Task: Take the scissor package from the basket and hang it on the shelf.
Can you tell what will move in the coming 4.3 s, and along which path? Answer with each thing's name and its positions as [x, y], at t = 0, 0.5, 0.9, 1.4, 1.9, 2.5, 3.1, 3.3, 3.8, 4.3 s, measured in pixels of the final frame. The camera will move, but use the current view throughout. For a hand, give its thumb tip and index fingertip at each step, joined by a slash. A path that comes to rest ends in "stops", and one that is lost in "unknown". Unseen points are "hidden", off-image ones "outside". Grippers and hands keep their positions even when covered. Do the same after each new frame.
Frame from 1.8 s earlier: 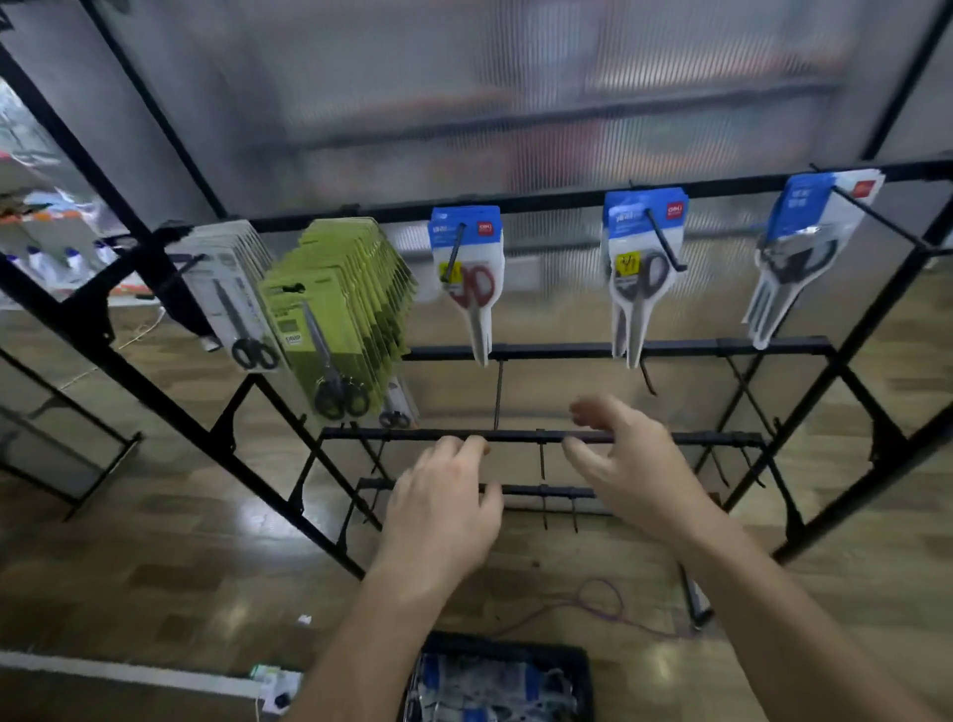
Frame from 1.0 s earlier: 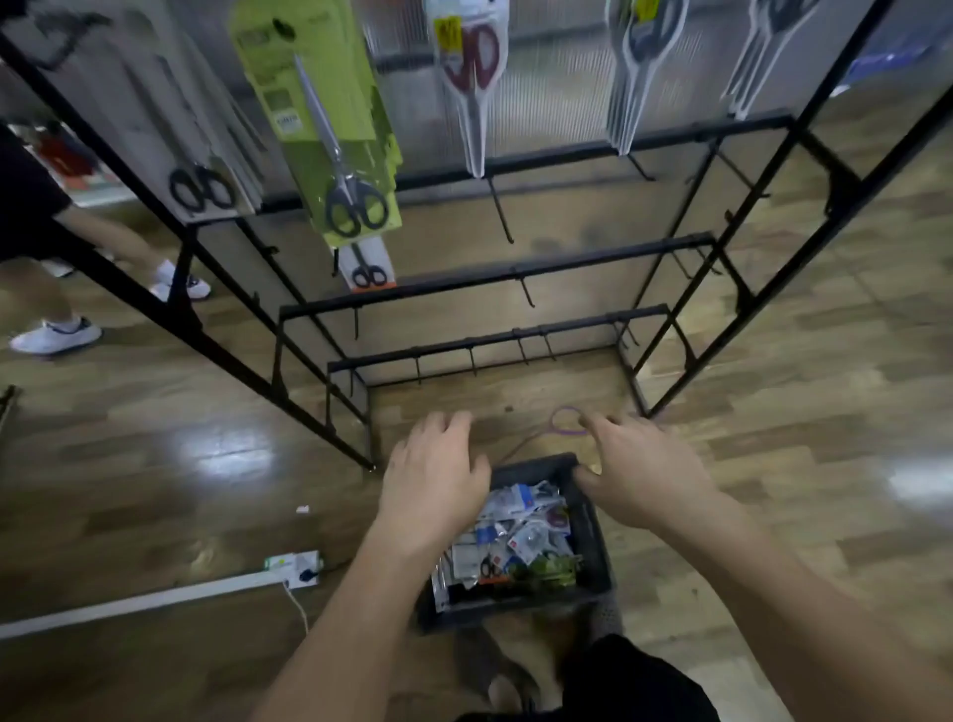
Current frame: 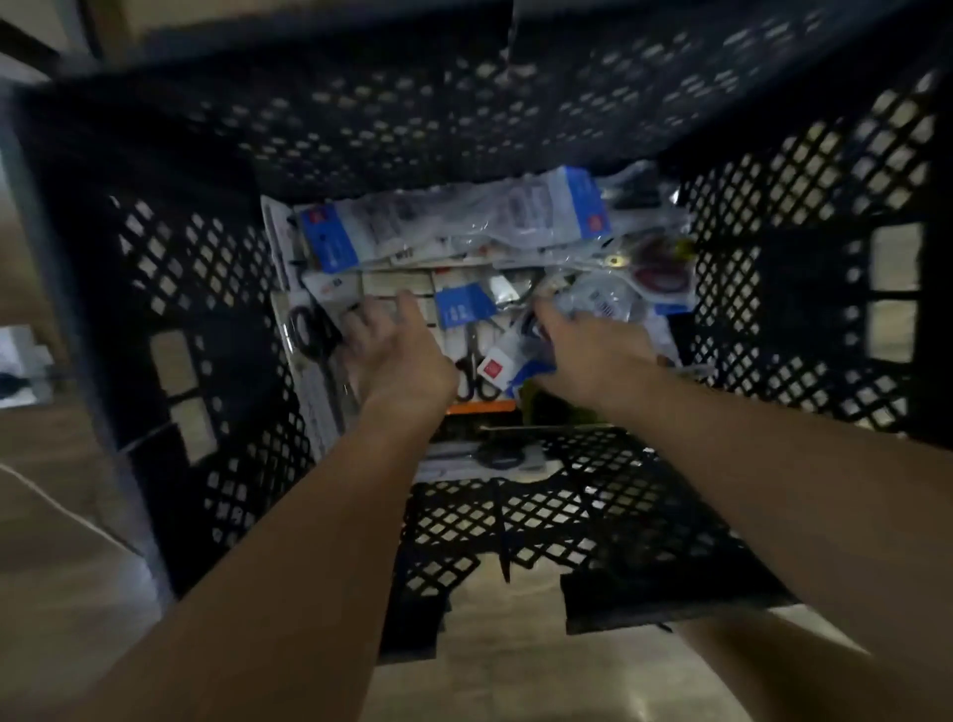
white and orange scissors package: [405, 320] [397, 345] [334, 357] hidden hidden hidden hidden hidden hidden hidden
left hand: [438, 366]/[403, 305] [389, 398]/[345, 298] unknown
right hand: [530, 377]/[537, 300] [589, 356]/[563, 327] unknown

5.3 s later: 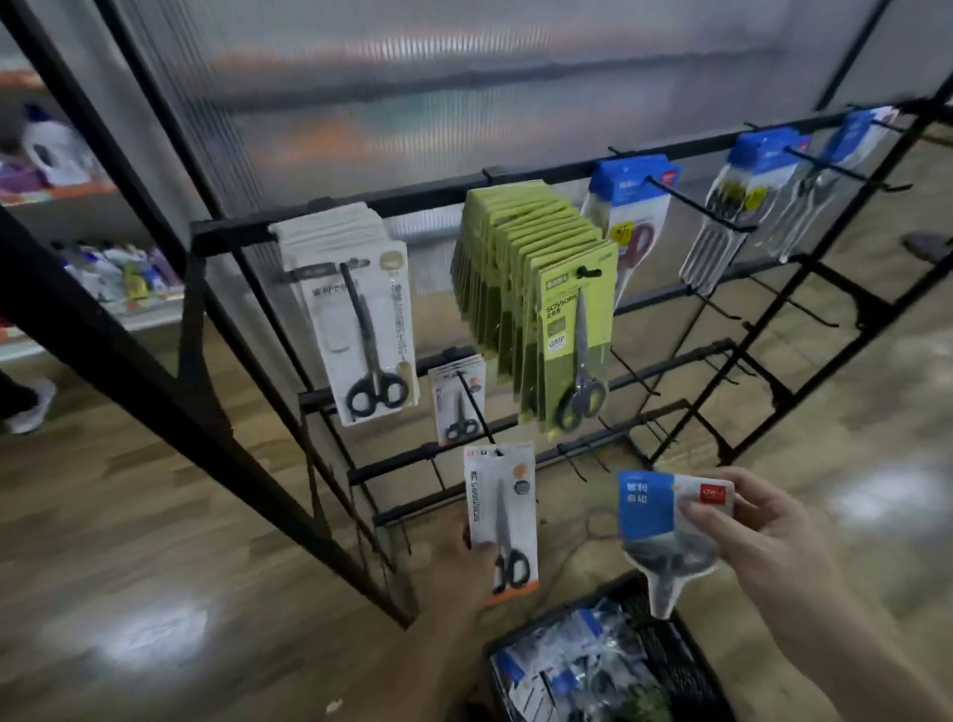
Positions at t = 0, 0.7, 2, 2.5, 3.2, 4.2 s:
white and orange scissors package: [502, 521] [462, 413] stops
blue and white scissors package: [673, 534] [628, 556] [815, 546] [848, 391] [847, 247] [770, 201]
left hand: [488, 544]/[485, 526] [482, 481]/[461, 459] [827, 611]/[789, 556] [916, 541]/[841, 501] outside [915, 426]/[872, 401]
right hand: [682, 505]/[679, 502] [632, 514]/[627, 511] outside outside outside [925, 309]/[898, 293]

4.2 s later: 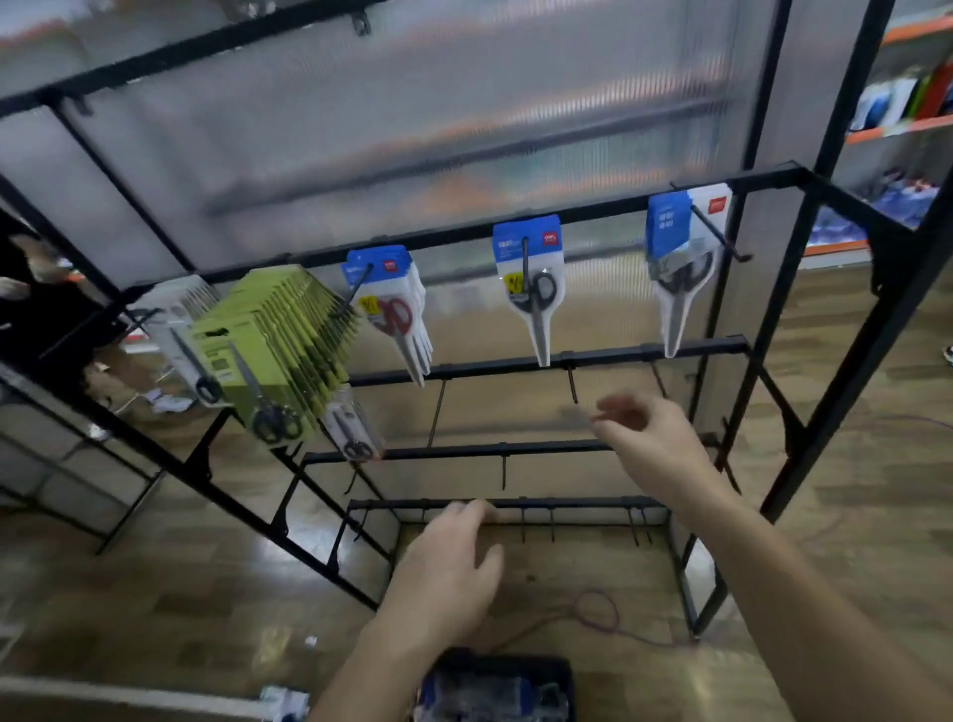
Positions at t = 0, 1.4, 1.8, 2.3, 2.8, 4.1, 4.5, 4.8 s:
green scissors package: hidden hidden hidden outside outside [88, 563] [223, 536] [235, 564]
green scissors package: hidden hidden hidden outside outside [212, 631] [320, 639] [420, 626]
left hand: [503, 536]/[500, 500] outside/[292, 671] outside/[371, 715] outside outside [61, 575]/[180, 564] [203, 563]/[196, 559] [204, 612]/[231, 594]
right hand: [591, 421]/[594, 399] outside/[363, 695] outside outside outside [240, 633]/[224, 588] [332, 589]/[377, 522] [472, 568]/[429, 550]

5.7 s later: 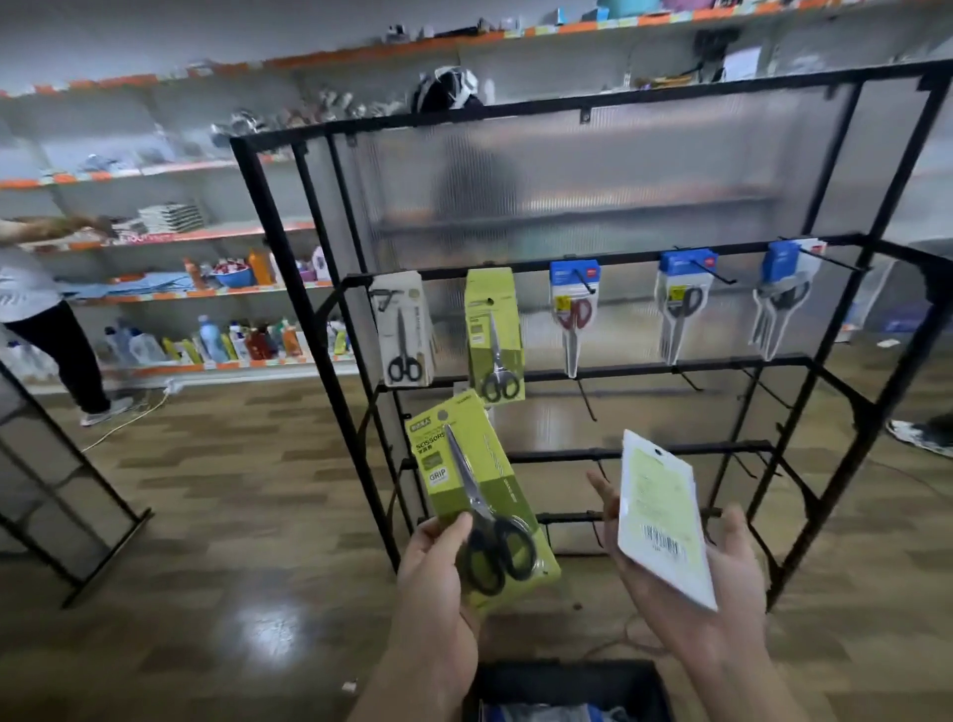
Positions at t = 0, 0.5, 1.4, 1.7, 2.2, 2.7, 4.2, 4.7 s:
green scissors package: [481, 502] [515, 415] [498, 363] [487, 349] [479, 346] hidden hidden hidden
green scissors package: [666, 520] [652, 461] [578, 403] [530, 408] [523, 377] [506, 360] [495, 361] [495, 361]
left hand: [474, 522]/[471, 513] [503, 438]/[500, 429] [484, 368]/[484, 369] [476, 365]/[474, 363] [486, 362]/[477, 378] [445, 376]/[448, 363] [499, 382]/[502, 365] [543, 457]/[536, 422]
right hand: [728, 500]/[636, 473] [655, 448]/[689, 399] [585, 372]/[584, 367] [534, 376]/[533, 375] [522, 346]/[522, 346] [505, 338]/[506, 340] [544, 369]/[552, 352] [625, 456]/[629, 414]

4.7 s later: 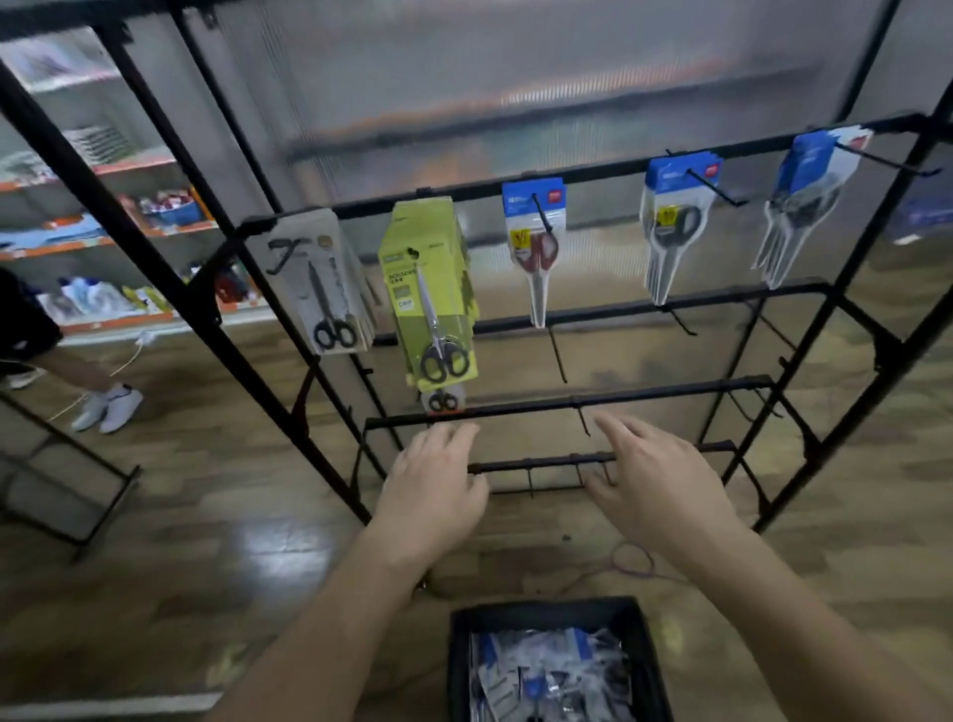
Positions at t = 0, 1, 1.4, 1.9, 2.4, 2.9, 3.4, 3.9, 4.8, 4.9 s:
blue and white scissors package: hidden hidden hidden hidden hidden [560, 707] [558, 702] outside [522, 691] [521, 679]
blue and white scissors package: hidden hidden hidden outside outside outside outside outside [542, 709] [540, 705]
left hand: [482, 463]/[476, 413] [461, 606]/[456, 558] [532, 693]/[523, 660] [545, 711]/[543, 678] outside/[536, 703] outside/[542, 714] outside/[539, 714] outside/[541, 719] [516, 702]/[503, 690] [515, 689]/[507, 676]
right hand: [584, 461]/[594, 400] [549, 629]/[562, 579] [583, 717]/[589, 687] outside/[570, 700] outside outside [571, 714]/[578, 712] outside/[566, 721] [551, 710]/[535, 696] [545, 704]/[533, 692]

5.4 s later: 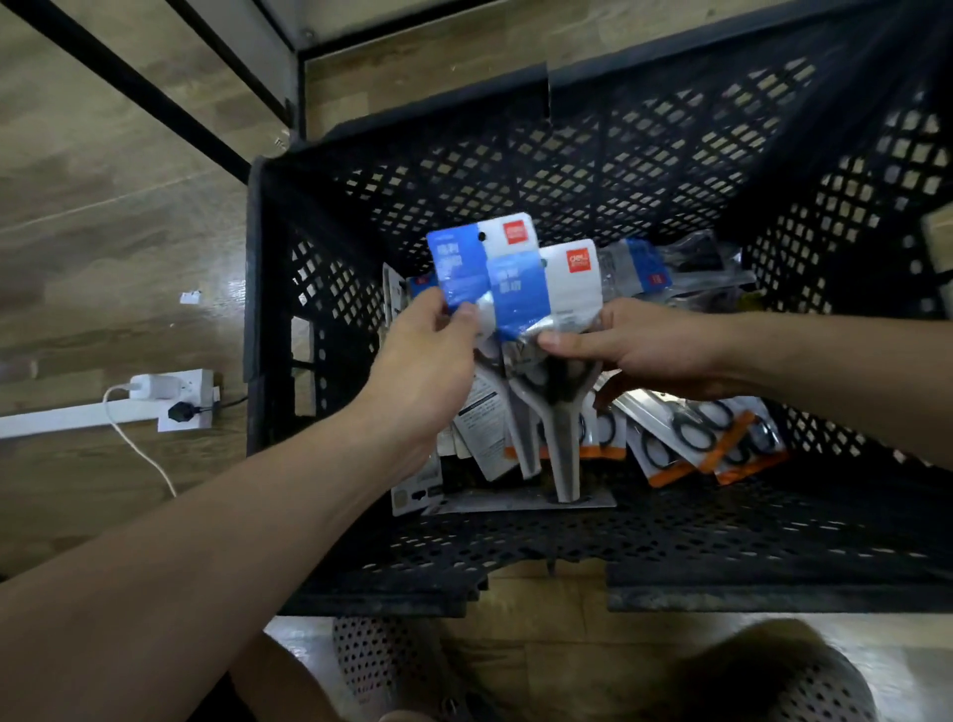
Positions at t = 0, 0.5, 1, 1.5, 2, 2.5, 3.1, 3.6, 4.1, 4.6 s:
blue and white scissors package: [487, 320] [444, 315] [440, 291] [401, 273] hidden hidden hidden hidden hidden hidden
blue and white scissors package: [552, 354] [559, 322] [555, 310] [554, 295] hidden hidden hidden hidden hidden hidden
left hand: [465, 303]/[487, 295] [419, 289]/[446, 278] [408, 268]/[441, 256] [362, 266]/[383, 234] unknown
right hand: [539, 342]/[527, 366] [550, 287]/[539, 322] [525, 292]/[537, 326] [543, 298]/[538, 316] unknown

